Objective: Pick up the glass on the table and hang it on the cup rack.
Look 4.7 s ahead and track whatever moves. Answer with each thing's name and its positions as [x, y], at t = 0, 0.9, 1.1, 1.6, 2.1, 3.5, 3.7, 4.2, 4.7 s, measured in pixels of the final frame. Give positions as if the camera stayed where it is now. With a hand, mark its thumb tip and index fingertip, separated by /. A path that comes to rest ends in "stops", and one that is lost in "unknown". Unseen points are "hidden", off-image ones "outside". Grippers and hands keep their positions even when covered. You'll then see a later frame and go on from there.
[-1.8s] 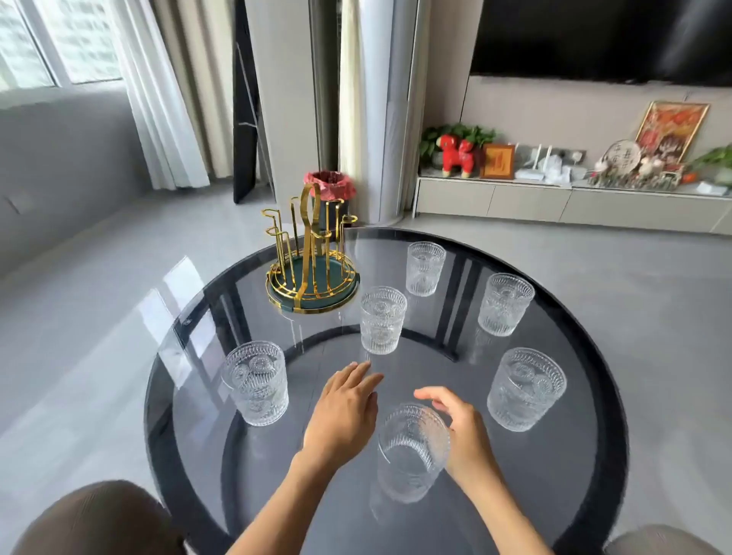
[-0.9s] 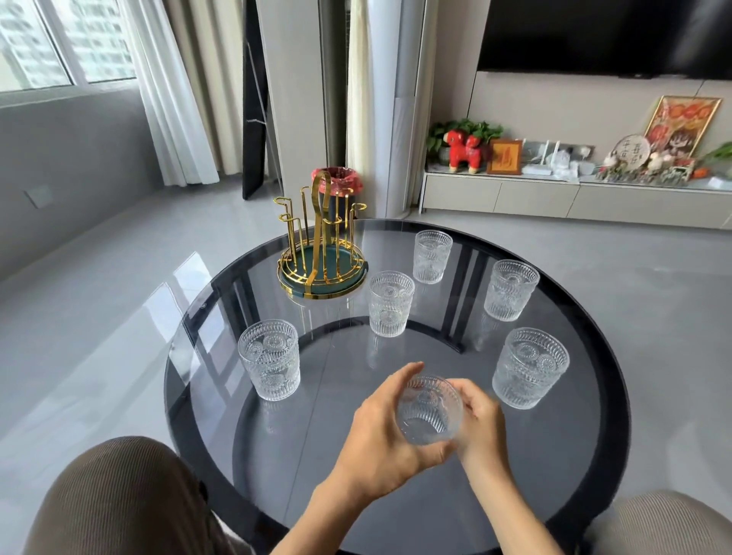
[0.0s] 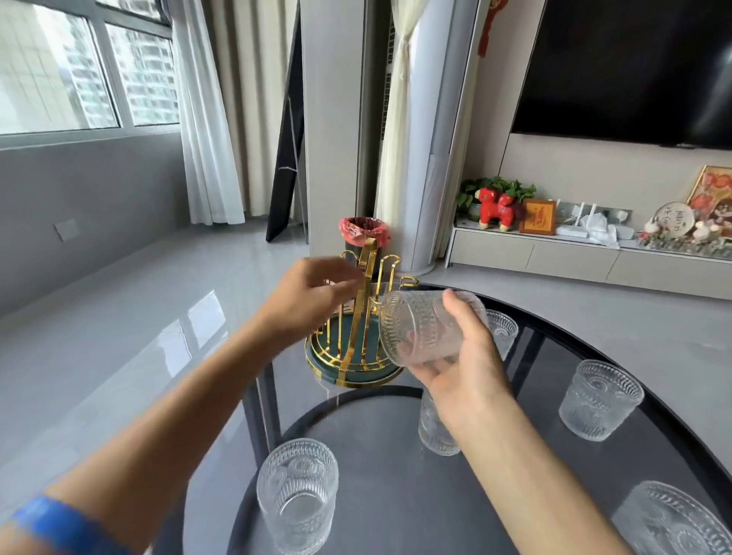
clear ribbed glass: [429, 326] [379, 326] stops
clear ribbed glass: [439, 426] [439, 426] [439, 426] [439, 426] [482, 399] [415, 302] [414, 301] [418, 311] [418, 311]
clear ribbed glass: [299, 496] [299, 496] [299, 496] [299, 496] [299, 496] [299, 496] [299, 496] [299, 496] [330, 472]
left hand: [359, 282]/[368, 277] [338, 288]/[371, 244] [358, 299]/[377, 249] [478, 443]/[458, 355] [509, 410]/[468, 349] [366, 265]/[376, 247] [374, 265]/[378, 244] [365, 432]/[362, 372] [356, 520]/[360, 428]
right hand: [434, 295]/[439, 303] [360, 328]/[374, 293] [377, 332]/[382, 292] [506, 452]/[520, 412] [523, 404]/[500, 409] [404, 312]/[403, 278] [406, 316]/[407, 275] [426, 414]/[425, 380] [370, 456]/[366, 465]

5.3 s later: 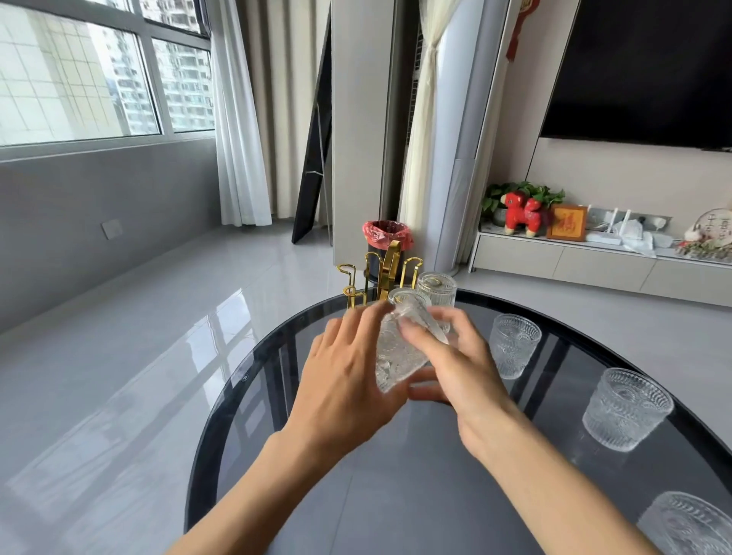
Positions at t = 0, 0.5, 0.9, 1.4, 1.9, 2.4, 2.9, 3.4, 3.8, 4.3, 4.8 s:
clear ribbed glass: [403, 341] [335, 270] [348, 293] [347, 311] stops
clear ribbed glass: [686, 526] [686, 526] [686, 526] [686, 526] [686, 526] [686, 526] [578, 491] [481, 434] [467, 342] [451, 222] [422, 238]
left hand: [418, 376]/[391, 304] [365, 292]/[331, 251] [372, 315]/[346, 273] [369, 337]/[342, 294] [461, 437]/[436, 357] [577, 544]/[543, 440] [600, 528]/[549, 414] [509, 406]/[470, 364] [474, 314]/[449, 303] [392, 257]/[392, 262] [385, 243]/[402, 243]
right hand: [393, 315]/[409, 305] [406, 280]/[390, 254] [425, 279]/[391, 248] [417, 283]/[390, 254] [520, 520]/[514, 460] [629, 554]/outside [538, 508]/[604, 488] [455, 475]/[491, 400] [480, 326]/[469, 315] [442, 212]/[459, 195] [407, 236]/[415, 210]

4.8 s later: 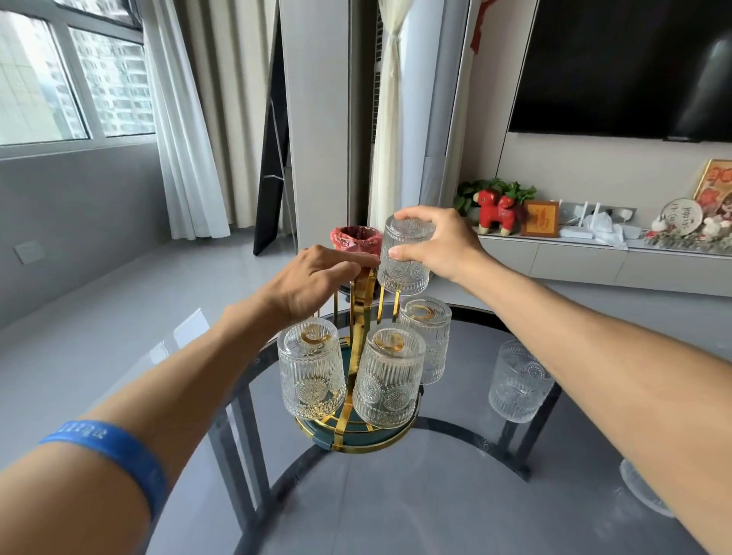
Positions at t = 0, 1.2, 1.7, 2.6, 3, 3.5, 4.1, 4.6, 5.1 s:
clear ribbed glass: [405, 254] [398, 288] stops
clear ribbed glass: [644, 490] [644, 490] [644, 490] [593, 468] [330, 327] [242, 277] [298, 300] [302, 314] [307, 307]
left hand: [357, 267]/[380, 263] [551, 369]/[513, 316] [675, 497]/[622, 434] [558, 442]/[563, 437] [321, 314]/[310, 293] [249, 252]/[207, 235] [320, 307]/[299, 264] [324, 311]/[304, 282] [445, 334]/[423, 257]
right hand: [386, 252]/[393, 217] [553, 391]/[561, 358] [717, 508]/outside [619, 509]/[598, 418] [375, 345]/[386, 300] [344, 271]/[357, 248] [344, 275]/[360, 259] [346, 276]/[359, 255] [521, 422]/[515, 376]

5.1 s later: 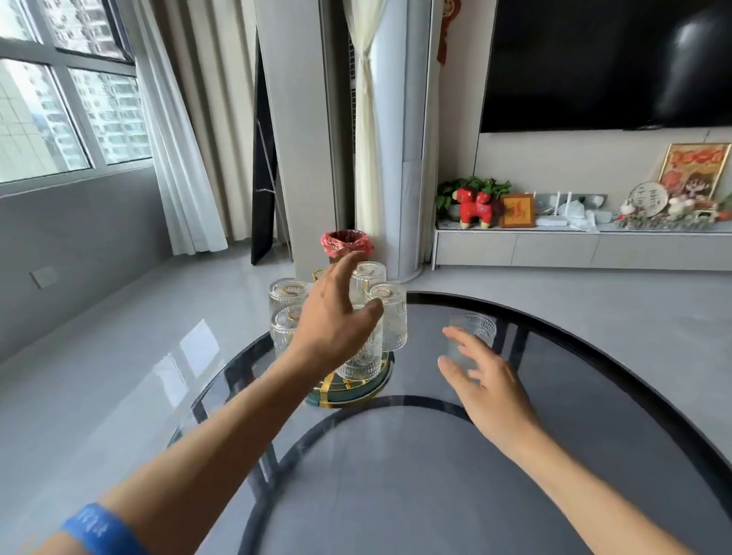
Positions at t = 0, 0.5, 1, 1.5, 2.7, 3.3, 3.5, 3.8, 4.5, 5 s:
clear ribbed glass: [470, 338] [470, 338] [478, 345] [515, 377] [259, 228] [308, 244] [310, 246] [321, 269] [322, 285] [316, 283]
left hand: [380, 299]/[363, 248] [498, 365]/[483, 305] [498, 351]/[469, 305] [518, 396]/[474, 352] [282, 227]/[243, 204] [326, 251]/[301, 221] [326, 255]/[300, 226] [321, 280]/[310, 248] [326, 282]/[310, 254] [305, 299]/[312, 287]
right hand: [440, 359]/[439, 329] [528, 420]/[537, 375] [515, 422]/[519, 382] [542, 379]/[509, 380] [320, 268]/[330, 248] [324, 269]/[329, 255] [324, 269]/[330, 257] [325, 269]/[330, 254] [327, 268]/[330, 250] [323, 267]/[330, 248]

